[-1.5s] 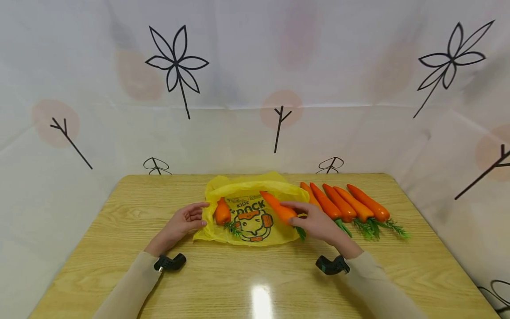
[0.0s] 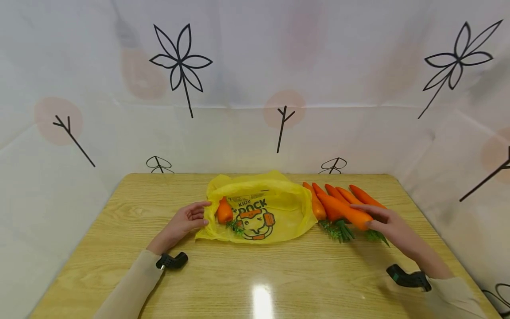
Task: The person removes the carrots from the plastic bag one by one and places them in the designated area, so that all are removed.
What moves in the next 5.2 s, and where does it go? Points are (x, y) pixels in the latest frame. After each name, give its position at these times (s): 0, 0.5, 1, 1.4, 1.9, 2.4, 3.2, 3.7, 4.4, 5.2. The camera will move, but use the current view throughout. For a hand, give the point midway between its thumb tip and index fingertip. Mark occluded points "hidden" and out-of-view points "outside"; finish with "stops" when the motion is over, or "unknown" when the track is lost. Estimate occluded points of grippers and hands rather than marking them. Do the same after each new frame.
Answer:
orange carrot with green leaves: (347, 212) (370, 208) (393, 201) (395, 201) (392, 204) stops
right hand: (365, 214) (387, 210) (409, 203) (408, 204) (407, 210) (404, 210) (406, 212) (406, 207) (374, 206) (327, 215)

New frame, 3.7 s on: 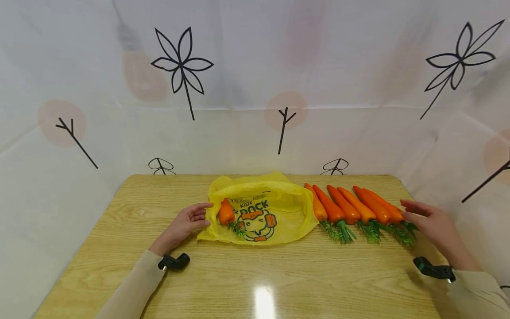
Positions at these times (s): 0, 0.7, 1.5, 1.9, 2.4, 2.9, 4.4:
right hand: (409, 208) (376, 207) (329, 216) (307, 215) (283, 214) (261, 215) (230, 211)

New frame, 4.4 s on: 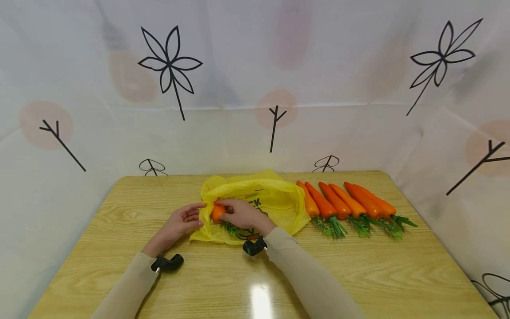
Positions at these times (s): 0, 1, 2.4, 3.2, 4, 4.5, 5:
orange carrot with green leaves: (218, 211) (221, 212) (226, 211) (235, 206) (252, 207) (268, 209) (289, 212)
right hand: (223, 210) (223, 214) (229, 212) (242, 211) (261, 215) (281, 218) (302, 220)

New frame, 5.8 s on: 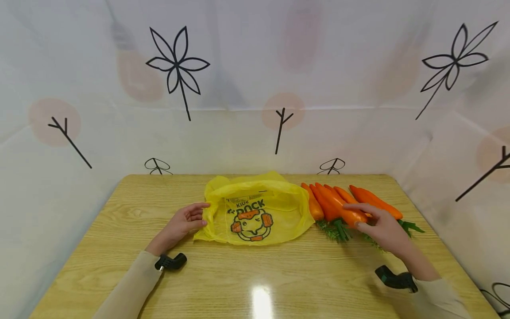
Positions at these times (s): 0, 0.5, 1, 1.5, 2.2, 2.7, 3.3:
orange carrot with green leaves: (343, 208) (376, 199) (398, 196) (397, 199) (395, 204) stops
right hand: (357, 216) (390, 207) (409, 201) (410, 203) (410, 208) stops

